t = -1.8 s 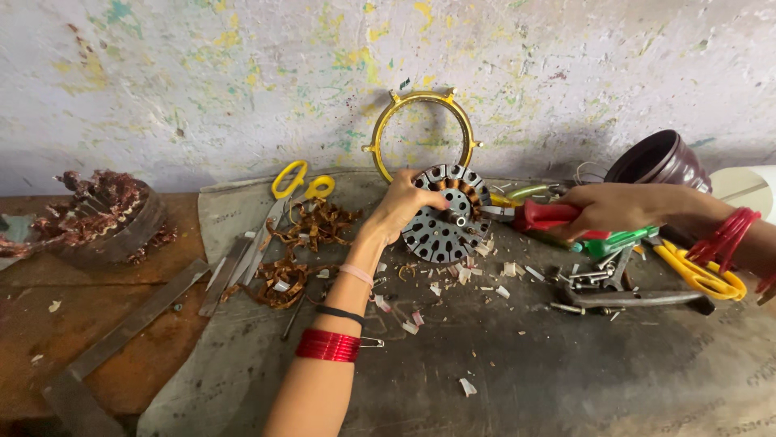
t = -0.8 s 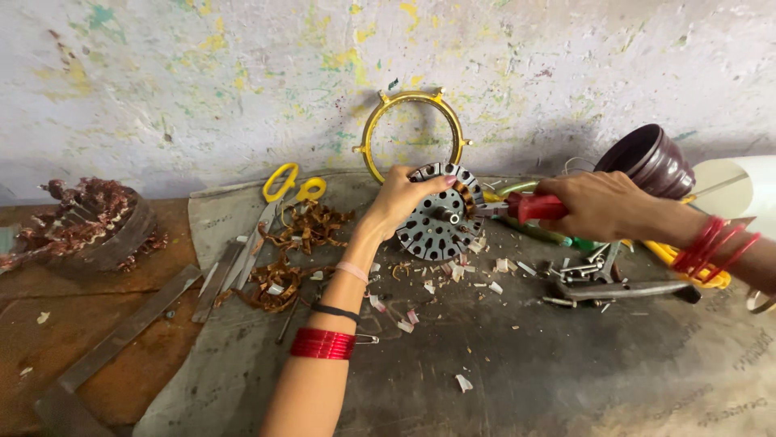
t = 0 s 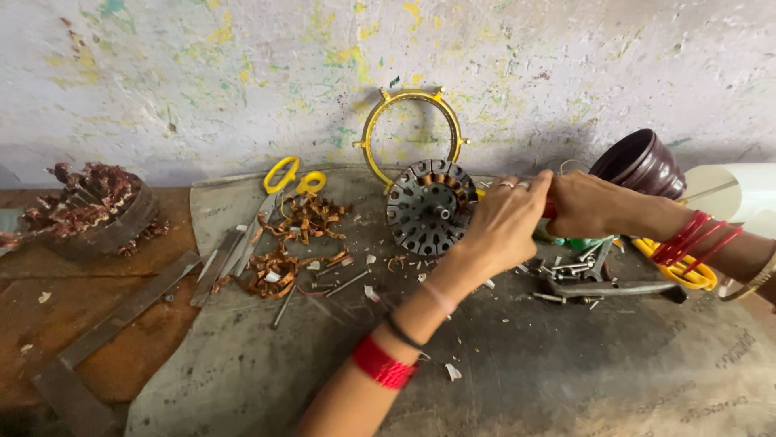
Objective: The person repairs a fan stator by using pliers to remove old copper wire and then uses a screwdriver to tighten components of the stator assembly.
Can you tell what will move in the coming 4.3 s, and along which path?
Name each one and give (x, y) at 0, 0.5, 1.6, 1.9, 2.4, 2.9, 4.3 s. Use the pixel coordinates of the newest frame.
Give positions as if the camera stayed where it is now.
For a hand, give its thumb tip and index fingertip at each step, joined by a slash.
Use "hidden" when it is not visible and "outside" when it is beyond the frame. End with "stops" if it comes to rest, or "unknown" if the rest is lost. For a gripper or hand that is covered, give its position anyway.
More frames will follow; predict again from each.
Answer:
round slotted fan stator with shaft: (432, 208) (432, 208) (432, 208) (432, 208) (432, 208) (437, 207) (447, 213)
red-handled pliers: (546, 209) (566, 209) (546, 207) (556, 213) (561, 220) (541, 211) (547, 209)
left hand: (518, 222)/(547, 163) (525, 205)/(533, 209) (533, 213)/(526, 218) (536, 214)/(529, 217) (534, 220)/(529, 208) (443, 148)/(426, 181) (466, 159)/(446, 173)
right hand: (552, 226)/(551, 212) (560, 225)/(555, 203) (550, 218)/(551, 195) (559, 220)/(560, 199) (558, 220)/(560, 208) (534, 228)/(543, 202) (538, 221)/(536, 239)

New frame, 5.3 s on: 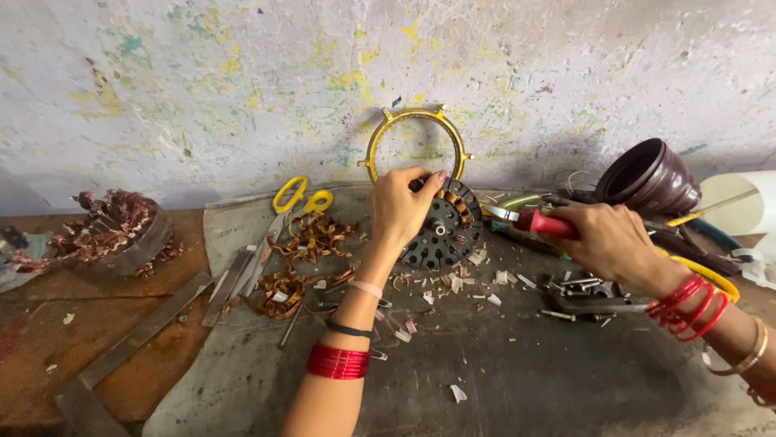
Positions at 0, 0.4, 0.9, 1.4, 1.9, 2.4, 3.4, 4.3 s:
round slotted fan stator with shaft: (438, 223) (437, 221) (437, 224) (437, 222) (437, 222) (431, 224) (417, 221) (423, 226)
red-handled pliers: (538, 223) (533, 232) (559, 213) (616, 234) stops
yellow-handled screwdriver: (489, 210) (489, 210) (489, 210) (489, 210) (483, 196) (572, 156) (542, 173) (574, 162)
left hand: (444, 171)/(435, 181) (443, 171)/(434, 179) (439, 173)/(434, 175) (435, 176)/(431, 186) (436, 177)/(430, 197) (422, 176)/(414, 204) (465, 268)/(437, 162) (428, 235)/(433, 175)
right hand: (547, 237)/(556, 225) (543, 249)/(542, 209) (562, 234)/(582, 201) (522, 204)/(523, 186) (491, 208)/(491, 198) (564, 146)/(591, 137) (539, 161)/(560, 148) (590, 142)/(608, 138)

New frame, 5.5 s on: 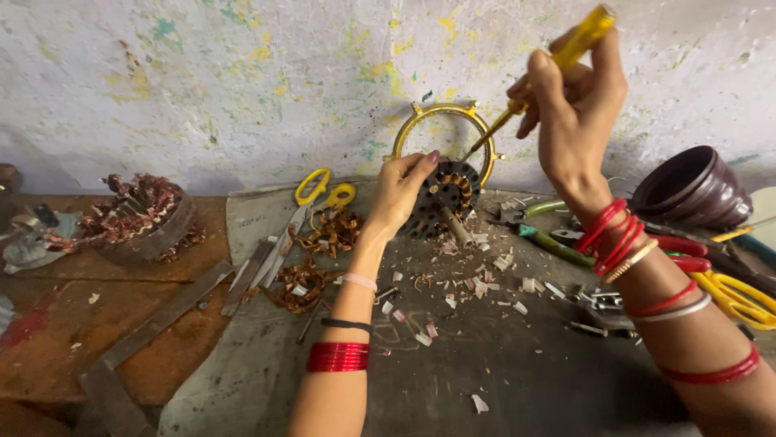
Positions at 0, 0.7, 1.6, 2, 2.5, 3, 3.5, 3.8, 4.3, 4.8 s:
yellow-handled screwdriver: (540, 80) (516, 84) (500, 95) (516, 89) (528, 78) (524, 88) (545, 108) (547, 123) (489, 203) (542, 120)
left hand: (435, 158)/(439, 174) (461, 176)/(461, 175) (454, 169)/(446, 188) (449, 170)/(448, 176) (448, 172)/(449, 183) (447, 168)/(447, 190) (446, 170)/(441, 200) (449, 167)/(439, 196) (415, 157)/(413, 191) (450, 172)/(435, 203)
right hand: (547, 52)/(561, 43) (502, 66)/(520, 53) (491, 91)/(507, 62) (504, 78)/(532, 38) (516, 69)/(548, 28) (520, 74)/(549, 45) (652, 29)/(575, 97) (664, 50)/(577, 123) (523, 209)/(488, 220) (631, 39)/(579, 79)

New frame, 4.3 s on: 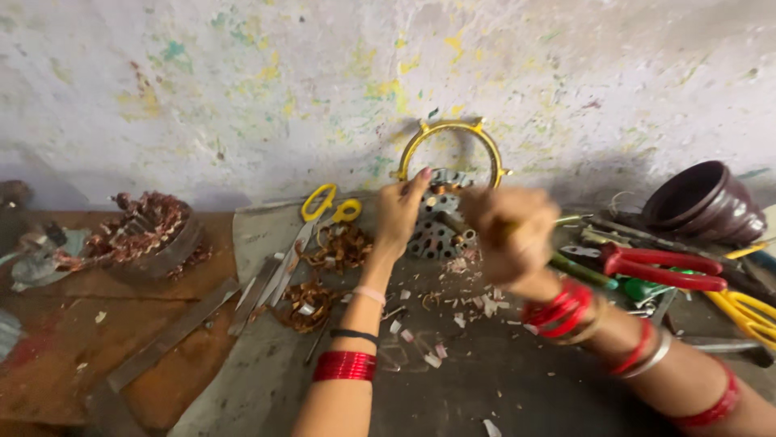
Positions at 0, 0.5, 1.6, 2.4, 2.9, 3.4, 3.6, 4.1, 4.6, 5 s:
round slotted fan stator with shaft: (441, 215) (462, 228) (456, 219) (446, 217) (445, 218) (449, 219) (445, 218) (456, 219) (448, 219) (474, 246)
yellow-handled screwdriver: (500, 223) (550, 140) (569, 150) (574, 340) stops
small coil of old copper wire: hidden hidden hidden hidden (448, 189) (451, 194) (448, 191) (457, 192) (483, 163) (483, 160)
left hand: (423, 175)/(421, 208) (458, 190)/(443, 220) (449, 181)/(440, 214) (428, 178)/(416, 212) (430, 177)/(433, 206) (442, 178)/(446, 188) (436, 177)/(440, 186) (451, 178)/(451, 187) (433, 183)/(435, 202) (499, 251)/(489, 228)
right hand: (536, 232)/(499, 240) (638, 62)/(586, 99) (651, 65)/(649, 127) (459, 197)/(463, 183) (447, 205)/(461, 186) (457, 213)/(466, 197) (453, 210)/(468, 200) (467, 209)/(469, 207) (487, 159)/(487, 158) (495, 153)/(481, 154)

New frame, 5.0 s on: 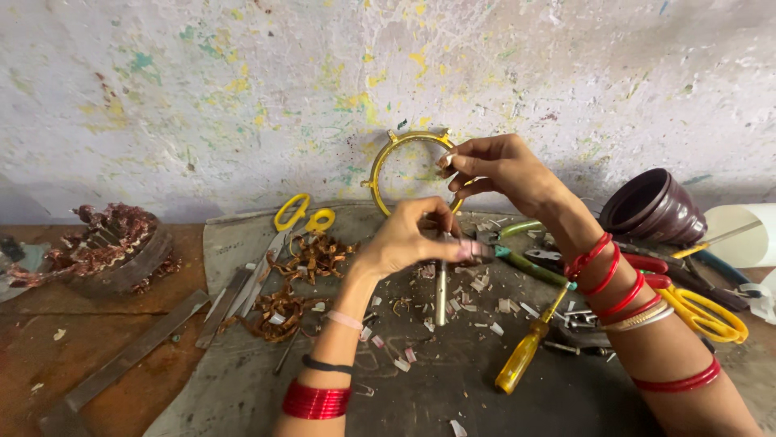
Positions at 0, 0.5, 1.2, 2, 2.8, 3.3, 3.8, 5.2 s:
small coil of old copper wire: (447, 168) (447, 180) (434, 199) (424, 197) (431, 191) (430, 192) (431, 192) (424, 199)
left hand: (463, 254)/(454, 232) (450, 234)/(448, 221) (434, 200)/(432, 187) (424, 194)/(421, 185) (432, 192)/(434, 194) (428, 186)/(428, 197) (431, 191)/(428, 190) (425, 195)/(436, 196)
right hand: (458, 161)/(446, 161) (459, 181)/(442, 169) (444, 194)/(431, 182) (431, 202)/(425, 185) (436, 189)/(427, 175) (433, 191)/(424, 173) (434, 191)/(424, 175) (427, 213)/(422, 180)

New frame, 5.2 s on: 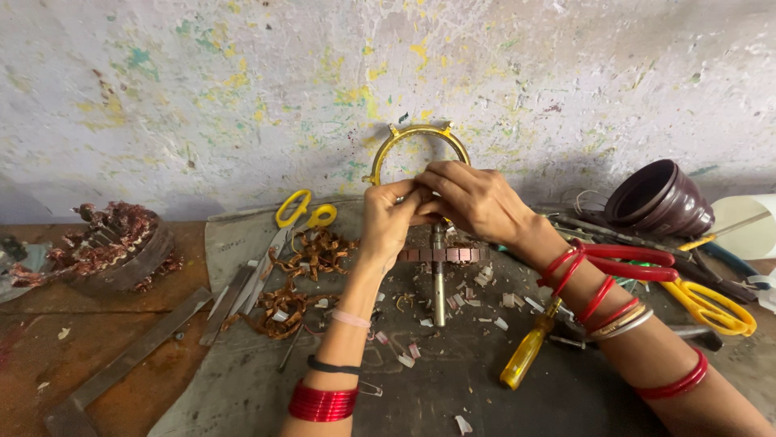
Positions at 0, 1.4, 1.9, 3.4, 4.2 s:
round slotted fan stator with shaft: (439, 255) (439, 255) (437, 255) (410, 219) (426, 226)
yellow-handled screwdriver: (538, 333) (538, 333) (538, 333) (508, 303) (494, 102)
left hand: (424, 190)/(436, 190) (387, 192)/(384, 188) (454, 289)/(466, 241) (403, 180)/(405, 187) (423, 191)/(423, 190)
right hand: (426, 209)/(420, 174) (450, 159)/(470, 162) (469, 145)/(462, 137) (513, 314)/(501, 312) (496, 85)/(488, 84)

